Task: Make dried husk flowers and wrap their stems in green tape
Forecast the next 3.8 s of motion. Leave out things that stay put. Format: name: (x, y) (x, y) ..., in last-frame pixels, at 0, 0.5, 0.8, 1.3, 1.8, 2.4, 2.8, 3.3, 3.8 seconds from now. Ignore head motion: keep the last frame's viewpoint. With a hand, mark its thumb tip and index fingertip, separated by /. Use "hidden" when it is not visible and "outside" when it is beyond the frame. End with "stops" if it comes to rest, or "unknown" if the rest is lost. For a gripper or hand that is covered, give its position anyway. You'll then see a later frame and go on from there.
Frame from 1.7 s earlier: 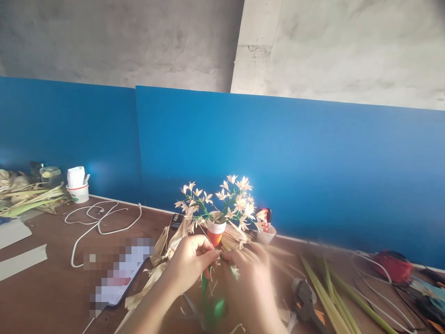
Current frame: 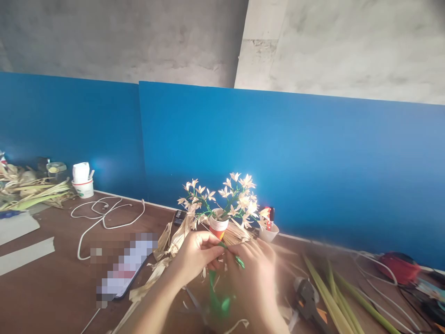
husk flower sprig with green stem: (234, 257) (234, 281) (238, 297) (232, 259) (233, 257) (234, 301) (232, 261) (233, 279) (236, 298)
green floral tape: (220, 301) (218, 297) (221, 301) (217, 300) (219, 298) (214, 291) (217, 295) stops
left hand: (229, 247)/(223, 251) (228, 251)/(223, 254) (226, 257)/(221, 260) (228, 247)/(222, 253) (228, 246)/(221, 252) (224, 255)/(218, 259) (226, 244)/(220, 252) (225, 247)/(220, 253) (226, 254)/(218, 262)
right hand: (232, 250)/(226, 257) (224, 260)/(226, 267) (226, 268)/(226, 275) (230, 255)/(224, 263) (231, 250)/(226, 258) (222, 266)/(223, 279) (227, 257)/(221, 258) (221, 255)/(221, 264) (221, 263)/(220, 280)

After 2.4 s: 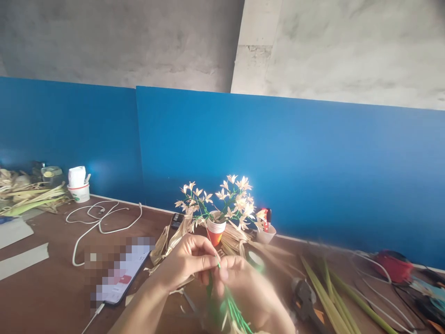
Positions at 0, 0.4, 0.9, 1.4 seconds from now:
husk flower sprig with green stem: (231, 302) (229, 262) (230, 281) (232, 300)
left hand: (221, 257)/(215, 261) (223, 246)/(217, 254) (222, 249)/(217, 255) (222, 256)/(215, 264)
right hand: (219, 268)/(220, 281) (224, 259)/(218, 260) (218, 257)/(218, 266) (217, 265)/(217, 282)

